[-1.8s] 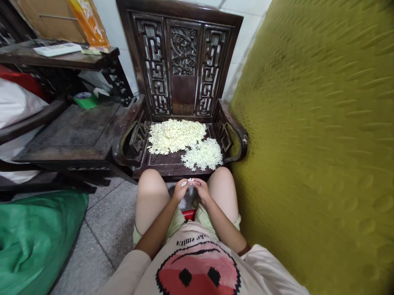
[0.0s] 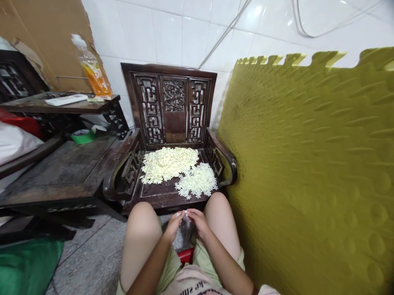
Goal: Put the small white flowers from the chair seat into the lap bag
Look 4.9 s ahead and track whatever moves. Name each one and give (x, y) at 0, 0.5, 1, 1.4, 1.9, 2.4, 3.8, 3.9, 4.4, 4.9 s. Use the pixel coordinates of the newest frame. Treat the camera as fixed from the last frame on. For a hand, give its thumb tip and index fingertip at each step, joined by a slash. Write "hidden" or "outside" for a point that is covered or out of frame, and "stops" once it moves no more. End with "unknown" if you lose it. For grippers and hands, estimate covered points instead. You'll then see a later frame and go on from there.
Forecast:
small white flower: (186, 213) (185, 213) (186, 212) (186, 214) (187, 214) (187, 212) hidden hidden (206, 182) hidden
left hand: (185, 211)/(186, 214) (185, 211)/(187, 214) (185, 211)/(187, 213) (185, 211)/(186, 213) (183, 210)/(183, 213) (184, 211)/(184, 214) (195, 222)/(197, 212) (193, 221)/(195, 210) (192, 224)/(195, 224) (193, 229)/(194, 228)
right hand: (187, 212)/(187, 211) (187, 213)/(187, 211) (188, 212)/(187, 211) (188, 213)/(187, 211) (191, 212)/(190, 211) (190, 211)/(190, 209) (191, 217)/(190, 217) (193, 215)/(194, 217) (207, 177)/(207, 178) unknown

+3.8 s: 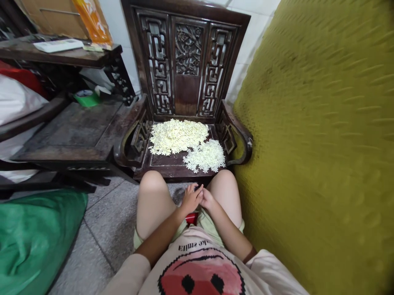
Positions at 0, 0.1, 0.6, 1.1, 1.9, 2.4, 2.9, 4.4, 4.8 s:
left hand: (201, 193)/(203, 185) (199, 192)/(202, 183) (198, 194)/(200, 194) (198, 198)/(199, 197) (194, 191)/(196, 192) (169, 158)/(170, 154) (176, 163)/(176, 163) (192, 174)/(192, 171) (192, 173)/(191, 171)
right hand: (197, 188)/(196, 188) (199, 187)/(200, 188) (216, 154)/(216, 155) unknown

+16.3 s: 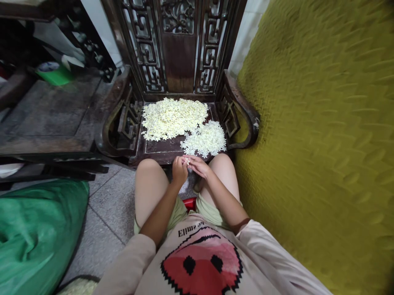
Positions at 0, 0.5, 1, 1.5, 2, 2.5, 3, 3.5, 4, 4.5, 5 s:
small white flower: (187, 161) (187, 167) (187, 166) (182, 167) (187, 168) (186, 170) (189, 172) (190, 178) (207, 170) (197, 171) (191, 171)
small white flower: hidden hidden hidden hidden hidden hidden hidden hidden (176, 173) (182, 167) (187, 169)
left hand: (185, 161)/(186, 163) (187, 166)/(188, 168) (185, 165)/(186, 168) (182, 166)/(182, 166) (186, 169)/(187, 168) (185, 169)/(187, 170) (188, 173)/(189, 173) (188, 175)/(189, 180) (178, 170)/(179, 175) (179, 167)/(180, 168) (184, 170)/(184, 170)
right hand: (188, 160)/(185, 157) (188, 165)/(187, 165) (187, 164)/(187, 165) (185, 165)/(184, 165) (188, 168)/(186, 168) (189, 170)/(186, 169) (189, 173)/(191, 172) (191, 174)/(192, 177) (206, 165)/(205, 171) (197, 166)/(196, 170) (196, 170)/(195, 172)

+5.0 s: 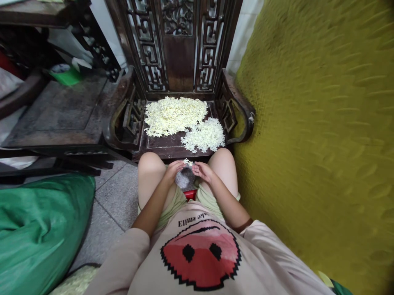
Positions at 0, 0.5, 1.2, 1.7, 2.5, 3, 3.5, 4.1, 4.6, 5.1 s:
small white flower: hidden hidden hidden hidden hidden hidden hidden hidden (179, 147) (185, 153)
small dark trimming tool: hidden hidden hidden hidden hidden hidden hidden hidden (176, 150) (177, 161)
left hand: (184, 162)/(184, 162) (187, 165)/(187, 165) (185, 164)/(184, 162) (181, 169)/(182, 168) (187, 170)/(188, 170) (187, 171)/(189, 171) (184, 162)/(186, 163) (163, 139)/(162, 137) (178, 149)/(179, 149) (180, 160)/(179, 159)
right hand: (194, 163)/(194, 164) (191, 164)/(190, 165) (194, 163)/(195, 162) (204, 146)/(205, 145) (199, 140)/(201, 140) (197, 147)/(196, 147) (193, 147)/(192, 147) (184, 149)/(183, 149) (180, 144)/(178, 147) (185, 147)/(184, 153)

